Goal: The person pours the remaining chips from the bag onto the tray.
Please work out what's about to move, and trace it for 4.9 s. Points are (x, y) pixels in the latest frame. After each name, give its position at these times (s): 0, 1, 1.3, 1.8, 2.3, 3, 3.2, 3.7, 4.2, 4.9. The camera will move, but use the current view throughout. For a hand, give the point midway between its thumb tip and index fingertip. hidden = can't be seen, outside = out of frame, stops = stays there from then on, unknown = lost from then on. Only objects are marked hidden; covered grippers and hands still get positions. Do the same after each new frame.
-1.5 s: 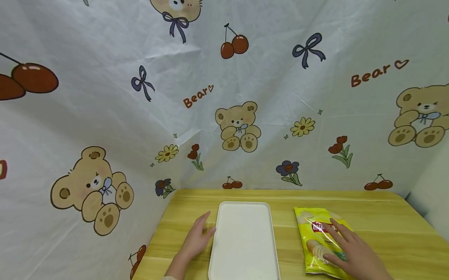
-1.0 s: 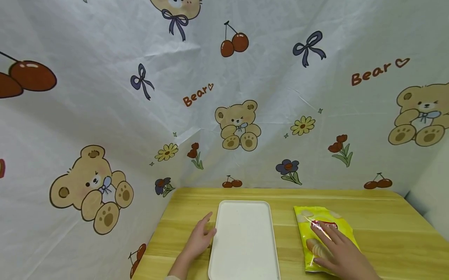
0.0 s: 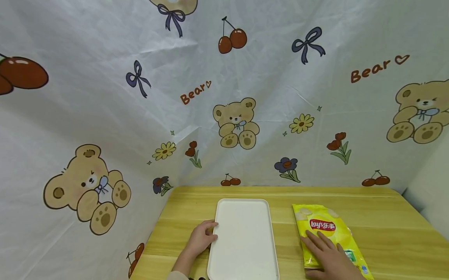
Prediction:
yellow Lay's chip bag: (328, 236) (327, 237) (327, 236) (327, 236) (327, 236) (328, 234) (329, 233) (329, 231) (327, 229) (319, 225)
right hand: (305, 258) (308, 257) (309, 259) (308, 256) (306, 258) (306, 265) (308, 265) (308, 267) (307, 267) (299, 265)

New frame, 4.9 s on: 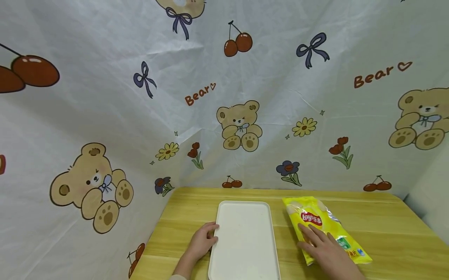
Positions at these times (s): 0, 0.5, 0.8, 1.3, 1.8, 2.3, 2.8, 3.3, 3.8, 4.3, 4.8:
yellow Lay's chip bag: (321, 228) (313, 225) (307, 222) (301, 220) (293, 219) (284, 218) (276, 220) (267, 222) (260, 226) (255, 227) (245, 226)
right hand: (301, 268) (296, 265) (292, 265) (287, 259) (283, 252) (276, 248) (271, 252) (261, 256) (257, 260) (256, 255) (255, 246)

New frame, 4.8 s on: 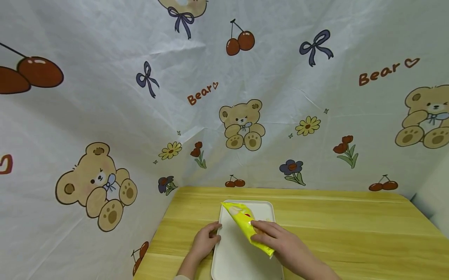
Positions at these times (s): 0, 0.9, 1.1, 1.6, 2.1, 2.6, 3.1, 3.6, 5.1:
yellow Lay's chip bag: (248, 226) (252, 225) (253, 224) (257, 227) (260, 224) (265, 221) (266, 212) (269, 219) (270, 221)
right hand: (258, 246) (260, 229) (262, 225) (267, 215) (271, 209) (273, 205) (279, 201) (277, 204) (281, 207)

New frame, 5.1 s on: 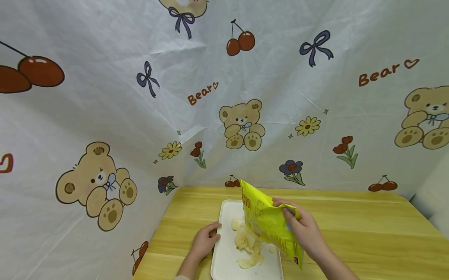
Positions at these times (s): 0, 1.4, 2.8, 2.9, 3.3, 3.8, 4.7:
yellow Lay's chip bag: (270, 221) (279, 223) (300, 220) (303, 219) (308, 222) (315, 224) (333, 228)
right hand: (281, 207) (291, 211) (318, 209) (321, 209) (327, 210) (333, 213) (349, 219)

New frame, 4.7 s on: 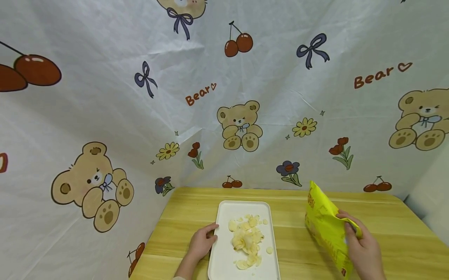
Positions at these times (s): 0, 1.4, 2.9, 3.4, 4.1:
yellow Lay's chip bag: (329, 228) (321, 220) (324, 237) stops
right hand: (345, 219) (330, 239) (308, 250) (304, 255) (304, 256)

